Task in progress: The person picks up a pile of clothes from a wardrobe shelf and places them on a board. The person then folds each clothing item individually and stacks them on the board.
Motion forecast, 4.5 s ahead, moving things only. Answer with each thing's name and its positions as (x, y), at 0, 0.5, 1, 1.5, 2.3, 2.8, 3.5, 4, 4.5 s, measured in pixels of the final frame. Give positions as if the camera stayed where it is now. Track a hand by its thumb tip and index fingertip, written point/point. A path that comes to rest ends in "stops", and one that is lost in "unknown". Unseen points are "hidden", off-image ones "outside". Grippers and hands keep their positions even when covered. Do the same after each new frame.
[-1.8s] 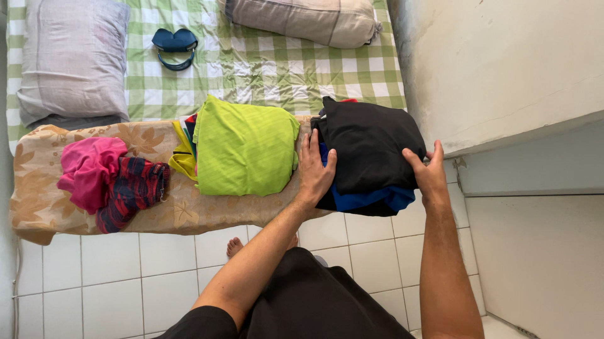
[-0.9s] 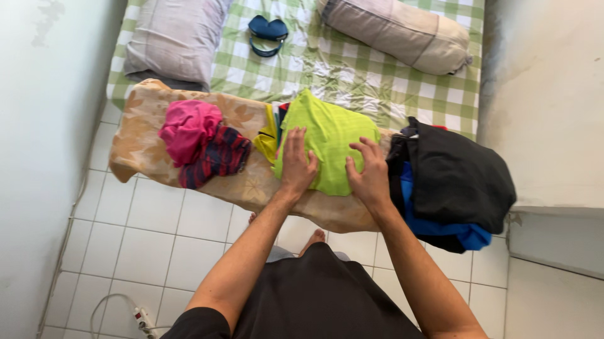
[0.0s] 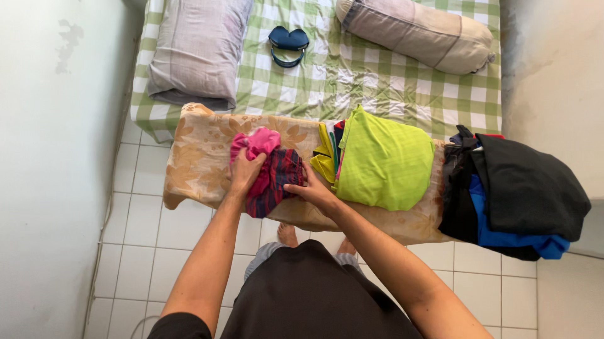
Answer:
pink garment: (255, 154) (296, 161) (399, 151) (480, 154) (531, 184) (541, 185) (544, 197) stops
red and navy striped garment: (280, 179) (308, 185) (455, 186) (548, 202) (529, 250) stops
left hand: (262, 154)/(242, 146) (296, 158)/(294, 145) (389, 150)/(398, 134) (484, 159)/(490, 136) (552, 239)/(587, 196) (562, 238)/(576, 186) (346, 155)/(340, 140) (345, 150)/(339, 142) (340, 162)/(333, 155)
right hand: (288, 188)/(302, 163) (303, 180)/(308, 156) (453, 186)/(457, 169) (567, 167)/(591, 162) outside outside (408, 171)/(417, 159) (401, 171)/(413, 167) (409, 175)/(416, 173)

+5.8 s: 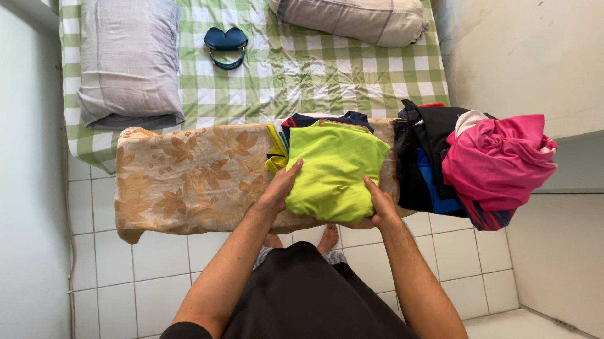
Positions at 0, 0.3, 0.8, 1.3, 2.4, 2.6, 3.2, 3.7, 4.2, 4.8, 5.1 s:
lime green shirt: (334, 171) (327, 176) (260, 171) (230, 171) (229, 173) (228, 174) (228, 175) (227, 182) stops
navy shirt with red trim: (328, 120) (328, 120) (328, 120) (328, 120) (328, 120) (328, 120) (328, 120) (328, 120) (340, 152) stops
left hand: (301, 163)/(306, 168) (289, 162)/(297, 162) (217, 162)/(227, 155) (193, 175)/(194, 166) (196, 180)/(179, 173) (197, 183)/(177, 171) (218, 183)/(205, 165) (266, 182)/(263, 169) (314, 184)/(301, 182) (298, 173)/(298, 178) (302, 163)/(298, 163)
right hand: (365, 178)/(367, 186) (358, 184)/(349, 186) (299, 161)/(295, 152) (267, 172)/(272, 165) (276, 198)/(286, 206) (271, 195)/(286, 194) (274, 203)/(286, 201) (358, 173)/(370, 168) (370, 170)/(383, 167) (375, 157)/(371, 163) (376, 152)/(369, 152)

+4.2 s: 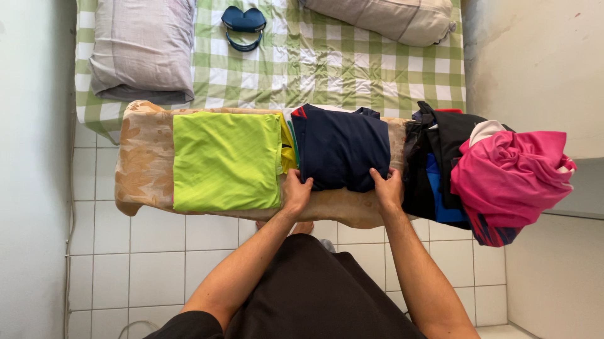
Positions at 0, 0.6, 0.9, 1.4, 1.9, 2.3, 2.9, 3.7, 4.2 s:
navy shirt with red trim: (343, 149) (342, 150) (344, 149) (321, 162) (214, 136) (217, 158) (213, 165) (222, 169) (222, 169)
white shirt with green trim: (293, 132) (293, 132) (293, 132) (293, 132) (293, 132) (293, 132) (293, 132) (337, 141) (337, 142)
left hand: (313, 178)/(300, 174) (298, 165)/(298, 170) (303, 156)/(299, 155) (288, 151)/(290, 147) (183, 128)/(191, 115) (193, 161)/(187, 155) (201, 176)/(192, 158) (313, 171)/(301, 171) (310, 172)/(300, 168)
right hand: (372, 170)/(386, 169) (379, 158)/(373, 164) (380, 153)/(373, 152) (364, 155)/(352, 151) (270, 134)/(264, 133) (261, 161)/(265, 154) (263, 174)/(266, 157) (374, 143)/(391, 134) (370, 151)/(378, 148)

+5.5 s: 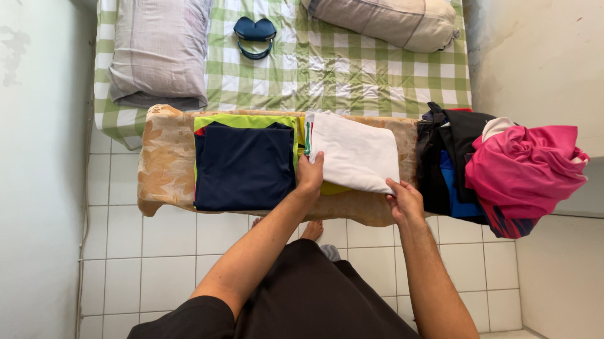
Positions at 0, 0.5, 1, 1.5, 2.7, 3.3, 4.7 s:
white shirt with green trim: (352, 153) (356, 156) (346, 138) (252, 133) (248, 168) (244, 166) (244, 166)
yellow shirt: (330, 187) (330, 187) (330, 187) (330, 187) (330, 187) (332, 159) (361, 146)
left hand: (322, 153)/(316, 154) (324, 155)/(324, 153) (307, 124)/(309, 119) (207, 142)/(210, 120) (224, 186)/(214, 162) (329, 187)/(316, 184) (318, 169)/(320, 167)
right hand: (388, 179)/(394, 179) (384, 179)/(384, 176) (392, 149)/(385, 142) (295, 149)/(296, 131) (293, 182)/(302, 164) (382, 167)/(394, 159) (383, 174)/(386, 163)

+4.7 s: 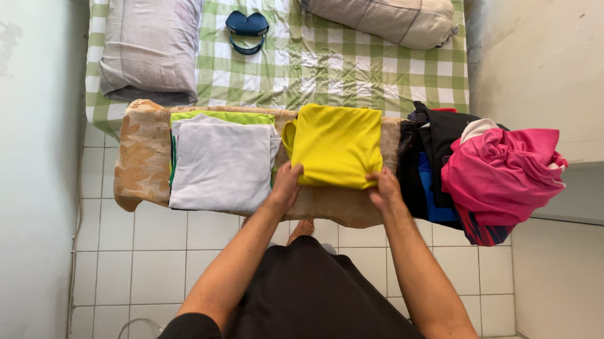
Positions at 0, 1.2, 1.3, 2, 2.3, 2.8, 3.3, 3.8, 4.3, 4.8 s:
yellow shirt: (336, 146) (335, 161) (337, 161) (339, 159) stops
left hand: (301, 168)/(303, 166) (291, 149)/(281, 136) (291, 148)/(279, 134) (291, 138)/(287, 140) (292, 139)/(287, 141) (292, 136)/(288, 138) (305, 133)/(306, 132) (301, 139)/(306, 131) (317, 144)/(308, 133) (307, 148)/(291, 139)
right hand: (368, 175)/(371, 164) (328, 138)/(328, 135) (322, 133)/(321, 130) (318, 128)/(313, 125) (320, 128)/(304, 119) (335, 133)/(330, 130) (335, 127)/(331, 121) (338, 144)/(330, 139) (323, 125)/(322, 101) (375, 147)/(394, 141)

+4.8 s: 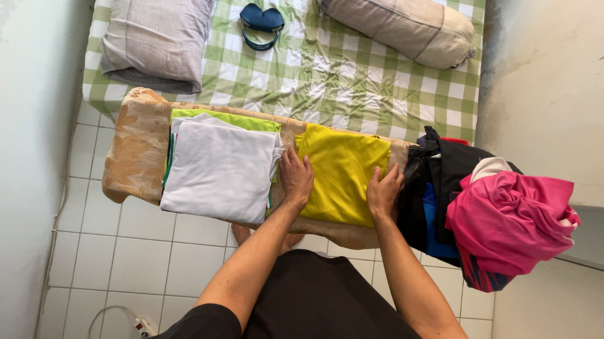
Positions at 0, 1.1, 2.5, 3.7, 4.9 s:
yellow shirt: (340, 174) (322, 171) (205, 163) (190, 170) (190, 170)
left hand: (306, 160)/(292, 148) (283, 158)/(284, 144) (180, 133)/(182, 130) (202, 149)/(198, 122) (275, 168)/(271, 133)
right hand: (376, 167)/(397, 163) (366, 167)/(363, 151) (266, 155)/(278, 147) (239, 155)/(255, 132) (299, 168)/(312, 149)

